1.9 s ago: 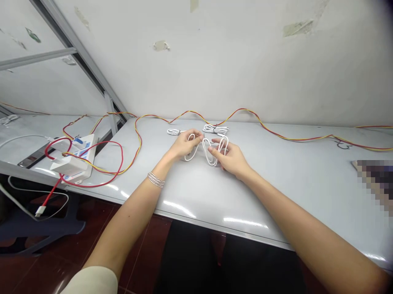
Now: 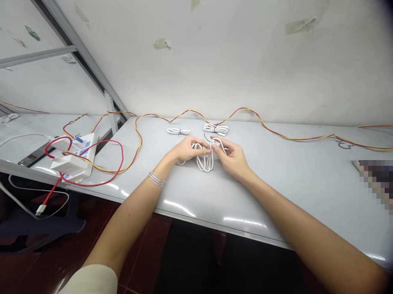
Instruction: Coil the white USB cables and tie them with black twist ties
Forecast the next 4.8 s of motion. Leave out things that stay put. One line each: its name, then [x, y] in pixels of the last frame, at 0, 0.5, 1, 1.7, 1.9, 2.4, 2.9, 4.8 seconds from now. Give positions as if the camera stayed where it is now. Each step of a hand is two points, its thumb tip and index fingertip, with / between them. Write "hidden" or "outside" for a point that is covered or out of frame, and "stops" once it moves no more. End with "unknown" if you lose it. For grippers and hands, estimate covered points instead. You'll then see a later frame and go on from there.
left hand: [212, 153]/[212, 153] [211, 148]/[206, 149] [213, 157]/[214, 150] [202, 155]/[213, 151] [203, 156]/[213, 155] [213, 150]/[208, 154] [212, 149]/[207, 151] [207, 147]/[214, 130]
right hand: [211, 144]/[209, 138] [216, 141]/[212, 142] [220, 136]/[213, 143] [228, 130]/[223, 138] [222, 133]/[217, 141] [220, 135]/[214, 145] [222, 132]/[222, 148] [204, 156]/[207, 156]

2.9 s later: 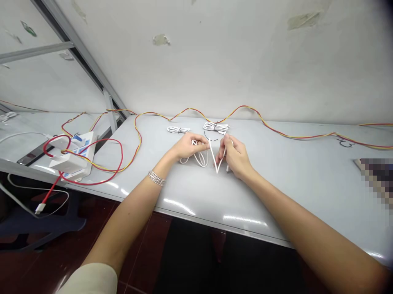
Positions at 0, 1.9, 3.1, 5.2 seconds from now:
left hand: [212, 147]/[208, 150] [207, 146]/[214, 128] [216, 143]/[218, 146] [224, 150]/[216, 152]
right hand: [223, 130]/[222, 146] [204, 154]/[208, 155] [208, 148]/[211, 154] [215, 144]/[208, 138]

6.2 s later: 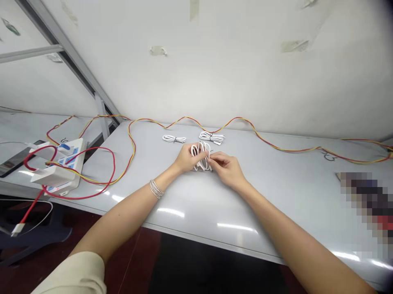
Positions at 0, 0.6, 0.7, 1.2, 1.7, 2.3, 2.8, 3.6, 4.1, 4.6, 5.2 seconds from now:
left hand: [211, 152]/[204, 156] [211, 154]/[204, 158] [211, 154]/[205, 157] [212, 154]/[206, 157] [213, 154]/[207, 158] [213, 154]/[207, 157] [213, 153]/[210, 155] [213, 151]/[211, 153] [213, 151]/[211, 146] [214, 153]/[212, 152] [214, 152]/[211, 151]

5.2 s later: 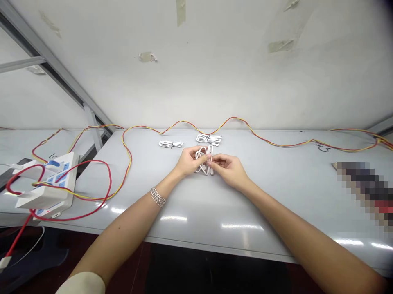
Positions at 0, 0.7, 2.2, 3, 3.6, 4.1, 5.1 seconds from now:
white USB cable: [204, 160] [206, 159] [206, 159] [208, 155] [213, 150] [208, 154] [204, 168]
left hand: [213, 155]/[211, 154] [204, 162]/[213, 154] [211, 154]/[209, 155] [204, 155]/[209, 153] [189, 147]/[198, 135] [193, 150]/[203, 137] [202, 140]/[214, 143]
right hand: [207, 162]/[208, 163] [207, 161]/[210, 161] [207, 162]/[212, 160] [213, 155]/[218, 156] [231, 143]/[241, 151] [218, 154]/[227, 156] [203, 170]/[213, 166]

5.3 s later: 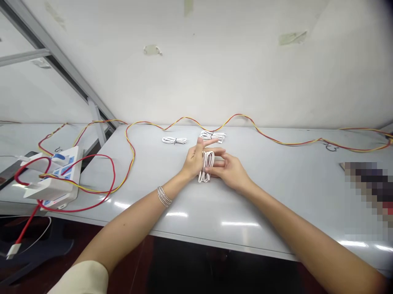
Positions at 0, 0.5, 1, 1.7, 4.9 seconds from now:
white USB cable: [206, 166] [208, 176] [208, 174] [221, 153] [210, 150]
left hand: [201, 135]/[219, 141] [208, 143]/[223, 138] [212, 146]/[222, 136] [215, 160]/[224, 150] [212, 153]/[216, 151]
right hand: [203, 169]/[207, 160] [200, 178]/[204, 173] [201, 175]/[205, 173] [212, 155]/[213, 154] unknown

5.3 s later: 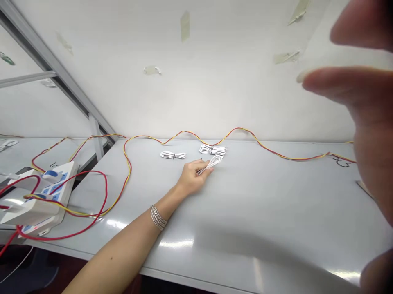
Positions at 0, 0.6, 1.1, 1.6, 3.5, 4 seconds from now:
white USB cable: [210, 165] [211, 166] [204, 163] [205, 161] [198, 154] [200, 156]
left hand: [213, 169]/[216, 166] [214, 170]/[217, 169] [210, 164]/[202, 175] [211, 163]/[211, 172] [200, 155]/[204, 161] [204, 158]/[206, 163]

